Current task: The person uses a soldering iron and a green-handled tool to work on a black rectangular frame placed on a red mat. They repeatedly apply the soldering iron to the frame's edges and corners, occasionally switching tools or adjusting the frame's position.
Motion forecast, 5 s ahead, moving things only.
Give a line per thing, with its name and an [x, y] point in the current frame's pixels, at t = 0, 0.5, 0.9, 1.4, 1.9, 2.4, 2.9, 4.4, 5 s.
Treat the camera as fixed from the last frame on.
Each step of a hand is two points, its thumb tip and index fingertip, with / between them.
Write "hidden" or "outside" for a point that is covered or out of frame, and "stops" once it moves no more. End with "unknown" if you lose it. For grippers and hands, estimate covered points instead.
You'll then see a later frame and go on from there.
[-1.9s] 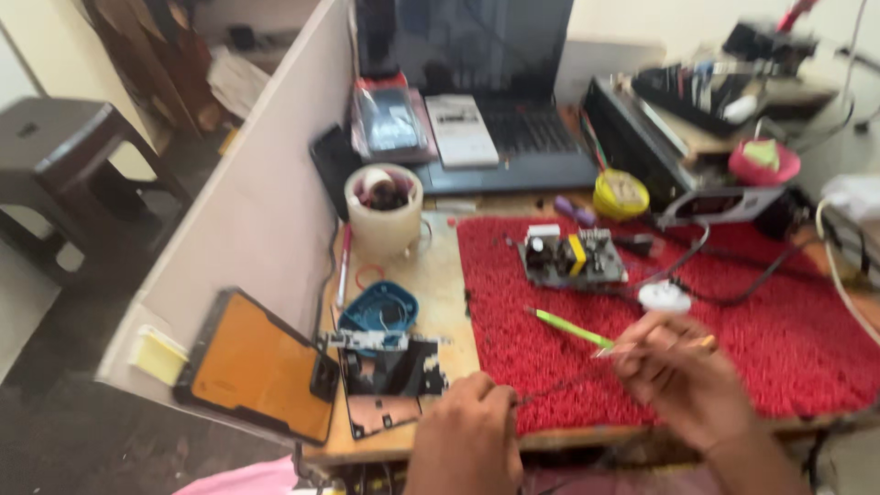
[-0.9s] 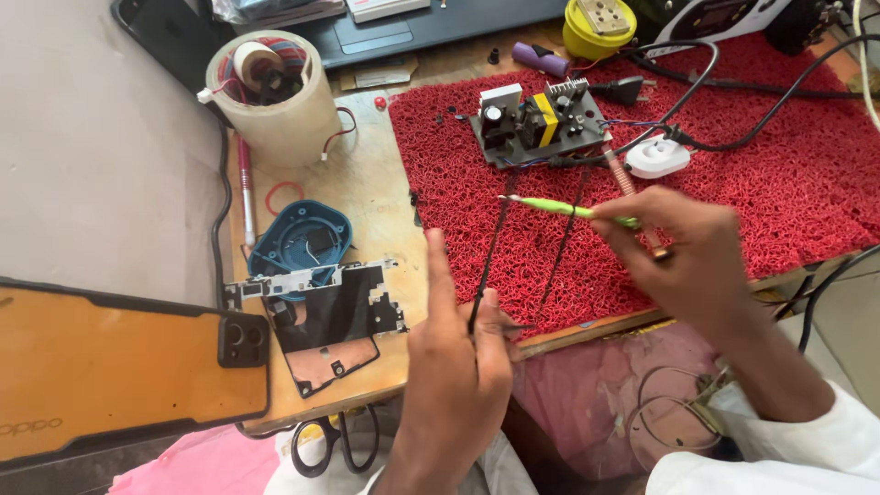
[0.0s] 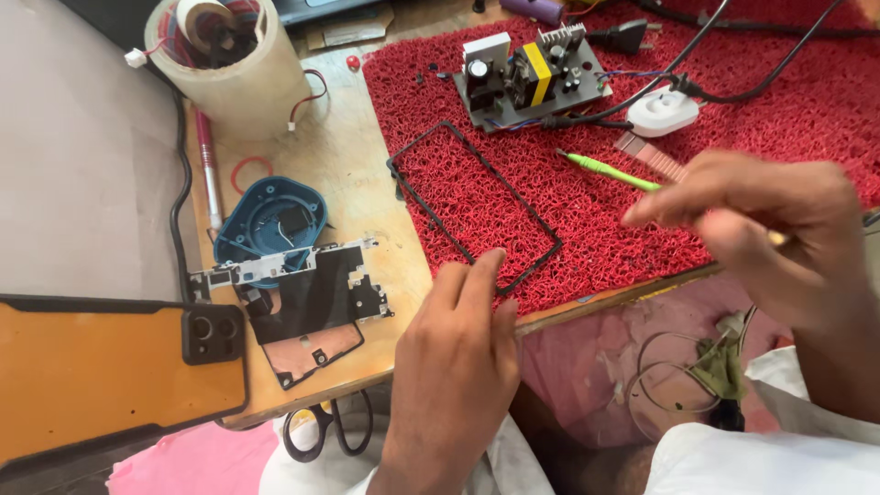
copper-coloured precision screwdriver: [694, 182] [594, 256] [623, 247] [623, 234] stops
left hand: [510, 308]/[495, 257] [501, 298]/[490, 269] [505, 289]/[499, 271] [542, 285]/[531, 251] [537, 285]/[537, 247] [542, 281]/[539, 247] [542, 281]/[540, 250] [544, 278]/[539, 249] [545, 274]/[536, 242]
right hand: [674, 214]/[644, 200] [604, 277]/[563, 224] [623, 261]/[590, 236] [583, 243]/[585, 219] [584, 234]/[584, 218] [583, 237]/[582, 220] [583, 242]/[586, 227] [581, 235]/[587, 222] [580, 234]/[586, 219]

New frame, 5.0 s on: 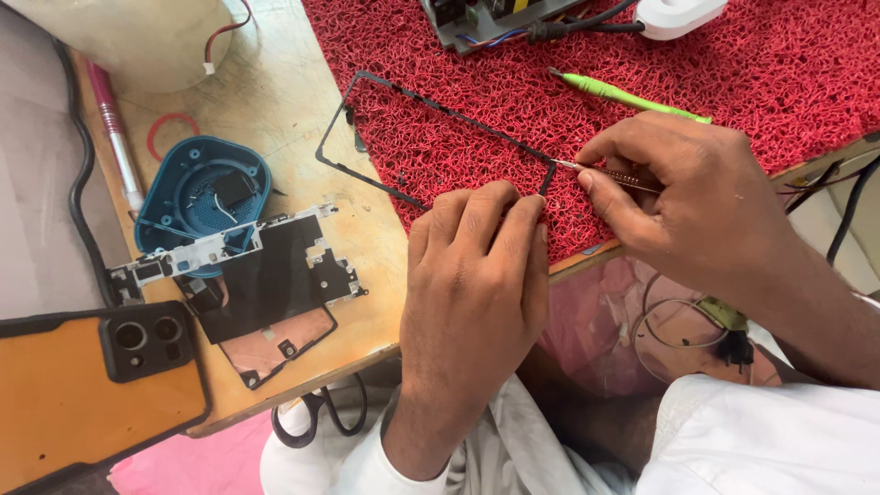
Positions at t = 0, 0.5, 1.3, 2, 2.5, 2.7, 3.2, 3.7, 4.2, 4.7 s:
black rectangular phone frame: [435, 158] [436, 158] [433, 160] [431, 160] [431, 158] [430, 159] [428, 160] [432, 156] [447, 185] [452, 189]
copper-coloured precision screwdriver: [634, 180] [636, 185] [632, 180] [626, 179] [625, 179] [625, 179] [624, 177] [632, 180] [610, 219] [610, 219]
left hand: [544, 235]/[531, 196] [532, 229]/[515, 182] [535, 233]/[516, 204] [533, 233]/[517, 203] [532, 233]/[514, 200] [533, 231]/[512, 189] [533, 233]/[519, 192] [542, 251]/[528, 191] [541, 261]/[532, 224] [543, 262]/[534, 225]
right hand: [583, 179]/[590, 160] [582, 190]/[591, 166] [582, 182]/[589, 163] [576, 180]/[586, 160] [573, 188]/[588, 160] [574, 188]/[588, 161] [572, 178]/[578, 158] [580, 199]/[584, 173] [581, 234]/[577, 204] [577, 235]/[576, 201]

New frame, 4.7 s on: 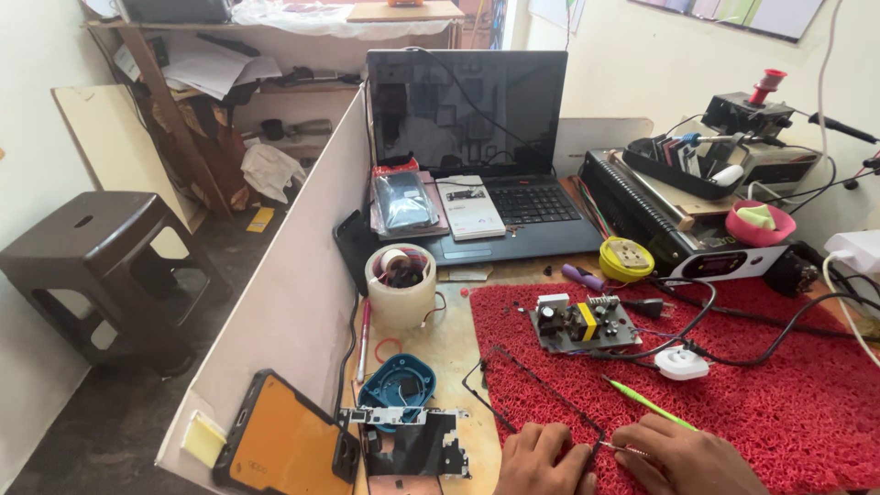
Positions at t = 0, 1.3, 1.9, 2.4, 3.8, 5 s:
copper-coloured precision screwdriver: [638, 452] [620, 443] [619, 431] [632, 444] [626, 450] [621, 453]
left hand: [591, 479]/[585, 447] [563, 453]/[545, 385] [559, 457]/[542, 387] [561, 460]/[547, 391] stops
right hand: [614, 458]/[614, 435] [596, 448]/[589, 432] [604, 453]/[592, 437] [601, 450]/[595, 438] [594, 453]/[591, 440] [590, 450]/[589, 441]

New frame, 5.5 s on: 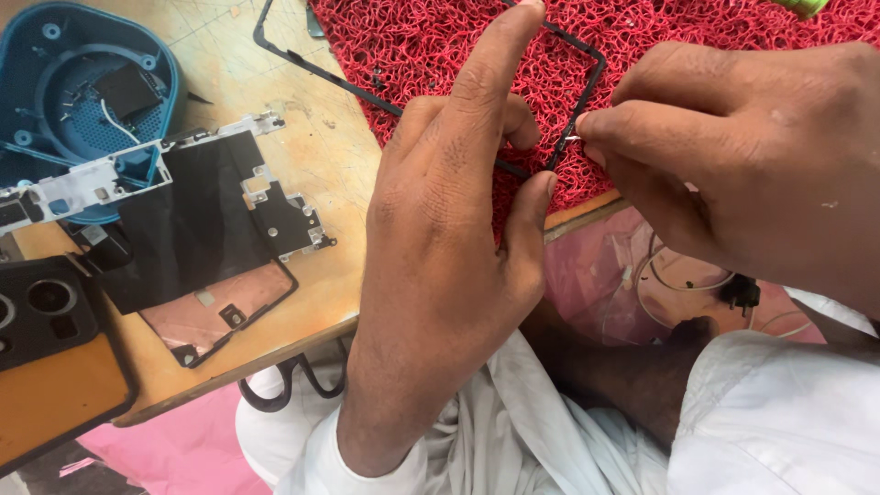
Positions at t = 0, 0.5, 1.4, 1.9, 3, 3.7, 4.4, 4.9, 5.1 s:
copper-coloured precision screwdriver: [667, 143] [666, 143] [681, 130] [670, 137] [672, 125] [668, 145] [674, 144] [672, 141] [664, 148]
right hand: [597, 151]/[594, 127] [588, 147]/[597, 129] [601, 150]/[609, 111] [598, 156]/[593, 128] [617, 121]/[597, 93] [610, 150]/[583, 124] [605, 138]/[596, 118] [607, 141]/[592, 117] [616, 155]/[584, 123]

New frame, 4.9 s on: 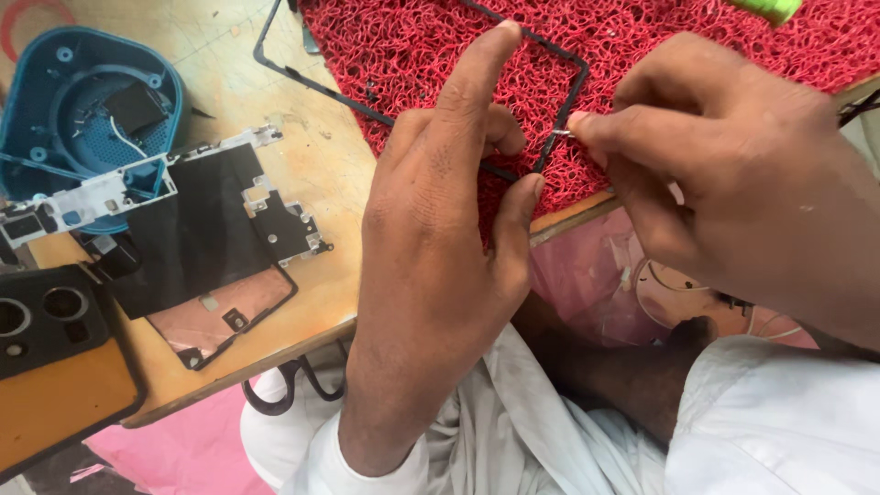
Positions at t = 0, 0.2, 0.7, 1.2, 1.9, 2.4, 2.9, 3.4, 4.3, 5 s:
black rectangular phone frame: [421, 62] [421, 66] [423, 68] [433, 62] [429, 61] [429, 65] [430, 67] [440, 57] [436, 57] [448, 83]
copper-coloured precision screwdriver: [657, 151] [650, 158] [655, 156] [664, 159] [664, 154] [673, 158] [660, 162] [666, 155] [606, 162] [598, 180]
left hand: [521, 194]/[492, 50] [522, 193]/[492, 51] [526, 187]/[495, 50] [533, 190]/[514, 50] [535, 190]/[518, 55] [537, 191]/[520, 57] [535, 190]/[521, 59] [544, 190]/[535, 55] [542, 195]/[533, 32] [549, 221]/[542, 72]
right hand: [596, 151]/[580, 128] [605, 165]/[572, 135] [604, 176]/[575, 134] [615, 178]/[581, 131] [629, 194]/[583, 135] [623, 184]/[588, 129] [616, 195]/[580, 137] [599, 169]/[593, 131] [583, 189]/[594, 145] [582, 201]/[583, 159]

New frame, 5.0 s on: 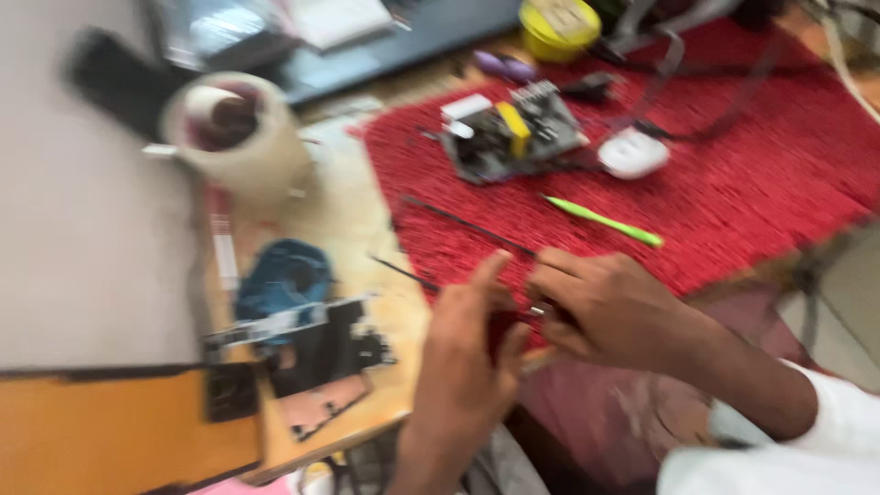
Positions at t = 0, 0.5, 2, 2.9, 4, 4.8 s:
black rectangular phone frame: [458, 260] [455, 266] [450, 265] [453, 258] [439, 250] [456, 261]
copper-coloured precision screwdriver: [553, 309] [554, 310] [548, 305] [547, 300] [544, 304] [613, 377]
left hand: [520, 332]/[501, 255] [514, 336]/[497, 267] [520, 328]/[518, 305] [518, 320]/[520, 294] [500, 291]/[503, 271] [534, 326]/[533, 292]
right hand: [546, 323]/[541, 297] [550, 330]/[541, 300] [554, 315]/[543, 303] [553, 309]/[556, 297] [552, 316]/[553, 309] [587, 363]/[590, 353]

